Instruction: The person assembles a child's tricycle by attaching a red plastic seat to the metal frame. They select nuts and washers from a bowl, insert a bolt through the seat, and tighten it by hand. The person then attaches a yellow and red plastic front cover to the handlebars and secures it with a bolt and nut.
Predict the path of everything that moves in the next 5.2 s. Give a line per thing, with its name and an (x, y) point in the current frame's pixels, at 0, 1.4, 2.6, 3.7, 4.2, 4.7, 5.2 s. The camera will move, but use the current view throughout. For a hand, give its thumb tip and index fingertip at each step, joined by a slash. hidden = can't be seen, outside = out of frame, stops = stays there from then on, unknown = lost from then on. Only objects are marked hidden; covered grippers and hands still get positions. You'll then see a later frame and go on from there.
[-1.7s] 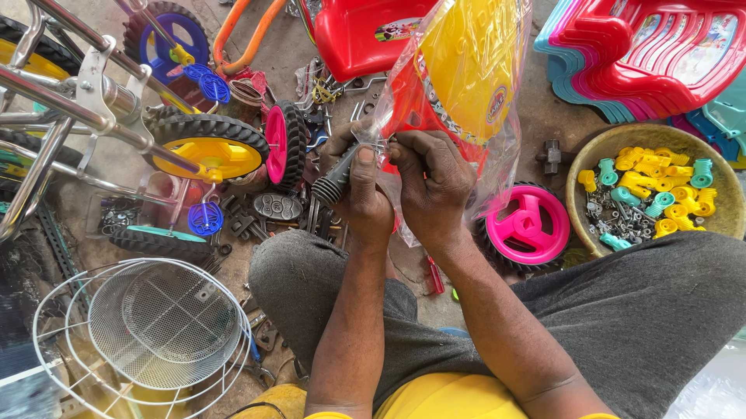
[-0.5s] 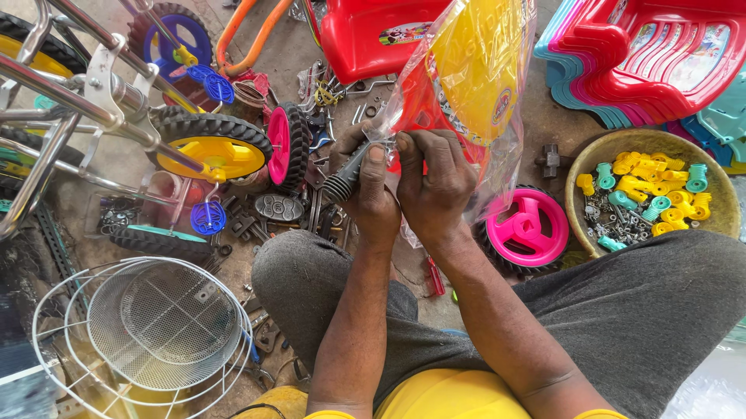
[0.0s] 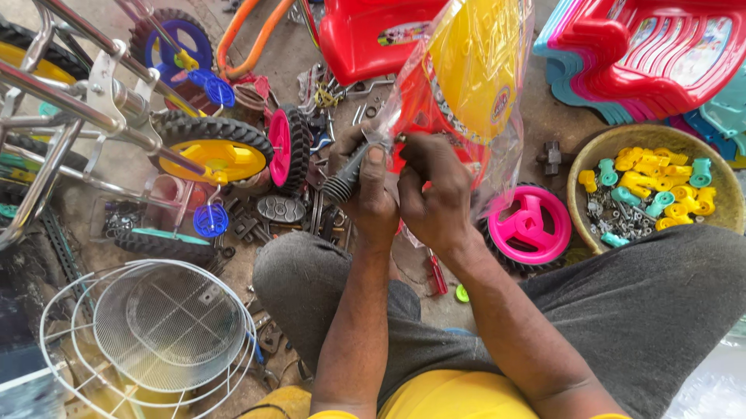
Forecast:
red plastic seat with stickers: (375, 35) (375, 35) (375, 35) (396, 8) outside outside outside
left hand: (373, 156)/(367, 131) (373, 156)/(365, 133) (376, 154)/(366, 131) (356, 62)/(337, 62) outside outside (730, 137)/(714, 120)
right hand: (407, 164)/(408, 156) (410, 167)/(406, 152) (405, 135)/(413, 148) (559, 161)/(574, 162) (561, 150)/(572, 148) (667, 108)/(658, 89) (677, 186)/(693, 173)

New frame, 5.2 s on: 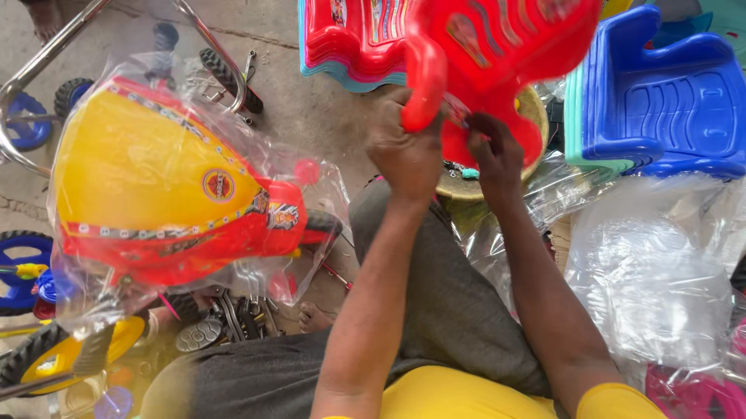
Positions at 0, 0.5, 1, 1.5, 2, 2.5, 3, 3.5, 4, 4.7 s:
tricycle with plastic-wrapped yellow and red front cover: (186, 204) (186, 204) (186, 204) (186, 204) (186, 204) (217, 231) (205, 225) (107, 192) (87, 197) (104, 182)
red plastic seat with stickers: (495, 58) (463, 22) outside (239, 45) stops
left hand: (440, 102)/(415, 100) (436, 92)/(380, 84) (440, 115)/(434, 111) (489, 386)/(500, 380) (348, 292)/(345, 283) (289, 245)/(256, 250) (264, 253)/(264, 248) (168, 239)/(178, 224) (166, 231)/(182, 237) (162, 233)/(183, 233)
right hand: (464, 137)/(472, 113) (508, 81)/(501, 66) (445, 61)/(443, 32) (402, 91)/(401, 73) (357, 223)/(349, 207) (343, 153)/(344, 148) (303, 194)/(292, 185) (263, 204)/(249, 160) (252, 176)/(240, 143) (269, 163)/(264, 130)

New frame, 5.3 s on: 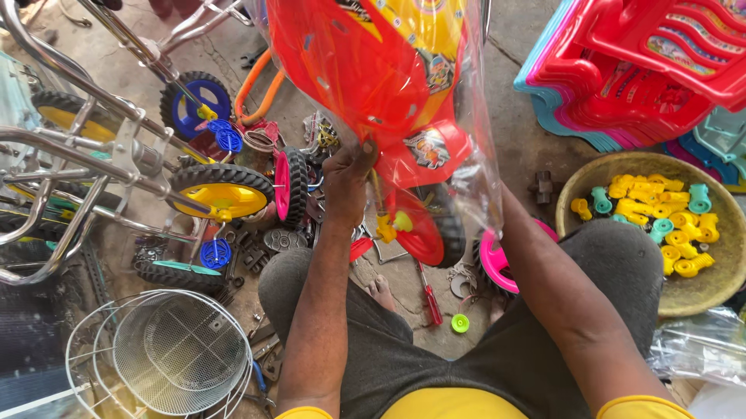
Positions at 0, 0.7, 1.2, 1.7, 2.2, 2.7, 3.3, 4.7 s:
tricycle with plastic-wrapped yellow and red front cover: (390, 81) (380, 88) (395, 85) (397, 91) (402, 94) (405, 97) (404, 98) (424, 95)
left hand: (368, 147)/(377, 159) (361, 125)/(376, 127) (370, 143)/(375, 137) (366, 140)/(377, 134) (377, 145)/(383, 137) (387, 152)/(388, 142) (393, 150)/(391, 141) (367, 145)/(381, 150)
right hand: (449, 139)/(427, 139) (473, 136)/(444, 159) (448, 133)/(441, 125) (449, 131)/(441, 124) (460, 133)/(445, 129) (455, 137)/(443, 136) (462, 133)/(448, 129) (487, 105)/(483, 104)

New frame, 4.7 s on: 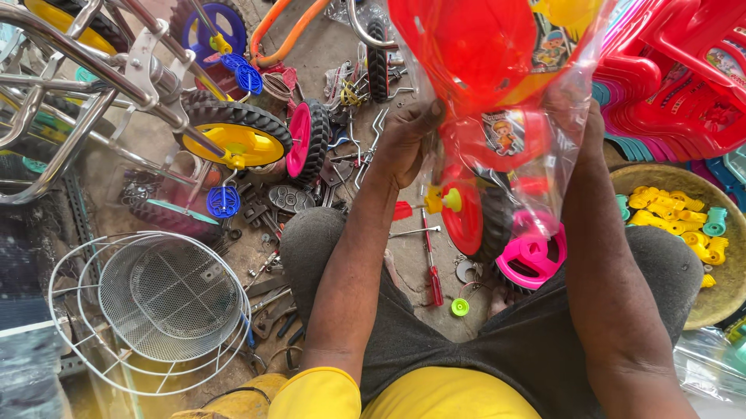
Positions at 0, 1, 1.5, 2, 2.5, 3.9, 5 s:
tricycle with plastic-wrapped yellow and red front cover: (495, 64) (510, 26) (502, 50) (501, 58) (498, 68) (478, 55) (487, 53)
left hand: (432, 106)/(442, 115) (433, 96)/(456, 90) (437, 103)/(464, 98) (441, 112)/(463, 108) (442, 117)/(458, 117) (408, 86)/(422, 95) (428, 95)/(449, 102)
right hand: (557, 87)/(550, 87) (574, 86)/(546, 83) (583, 96)/(547, 86) (575, 100)/(546, 93) (577, 102)/(555, 98) (530, 132)/(557, 146) (535, 108)/(527, 97)

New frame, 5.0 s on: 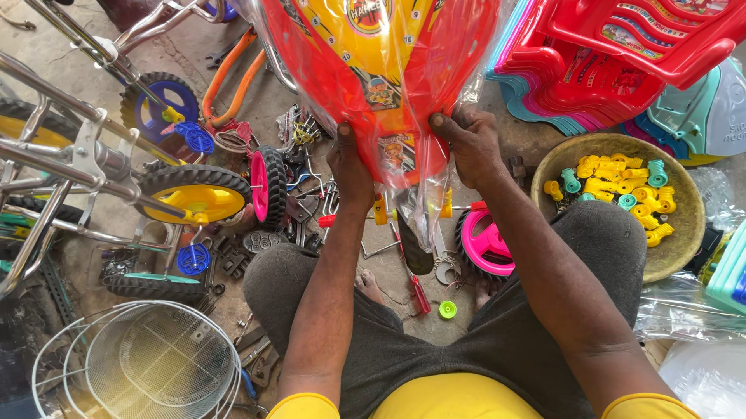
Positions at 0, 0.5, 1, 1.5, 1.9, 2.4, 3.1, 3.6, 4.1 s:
tricycle with plastic-wrapped yellow and red front cover: (382, 81) (388, 80) (397, 85) (394, 80) (397, 71) (396, 70) (396, 82) (399, 87) (417, 115)
left hand: (342, 130)/(368, 129) (350, 136)/(366, 135) (344, 147)/(365, 132) (363, 146)/(366, 130) (359, 137)/(366, 131) (358, 136)/(369, 126) (359, 136)/(367, 137) (355, 139)/(371, 127) (369, 170)/(382, 185)
right hand: (437, 120)/(430, 110) (446, 114)/(436, 112) (465, 104)/(459, 103) (472, 102)/(465, 101) (459, 111)/(452, 110) (452, 111)/(444, 109) (455, 124)/(448, 117) (461, 110)/(450, 105) (460, 147)/(450, 150)

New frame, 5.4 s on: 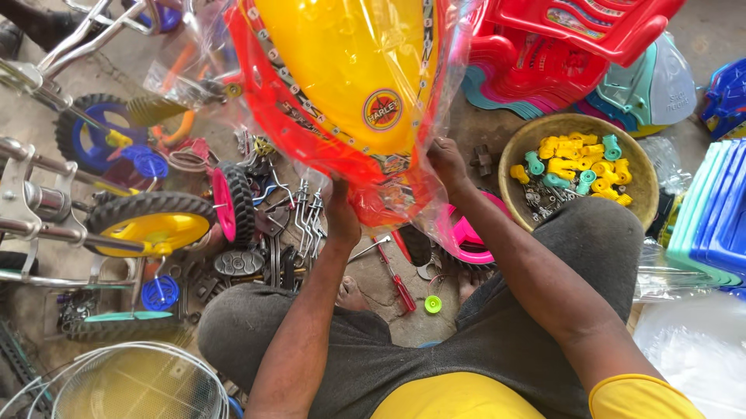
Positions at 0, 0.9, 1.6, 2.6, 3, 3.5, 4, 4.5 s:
tricycle with plastic-wrapped yellow and red front cover: (356, 116) (395, 119) (379, 110) (336, 84) (337, 80) (349, 76) (357, 79) (344, 86)
left hand: (334, 178)/(352, 166) (352, 182)/(367, 194) (344, 179)/(364, 181) (288, 133)/(318, 123) (289, 134)/(314, 129) (303, 134)/(325, 134) (308, 138)/(327, 133) (299, 139)/(320, 123)
right hand: (430, 141)/(418, 146) (432, 134)/(421, 141) (429, 133)/(420, 141) (417, 109)/(414, 121) (421, 91)/(410, 98) (427, 85)/(415, 91) (426, 85)/(415, 90) (420, 88)/(410, 93)

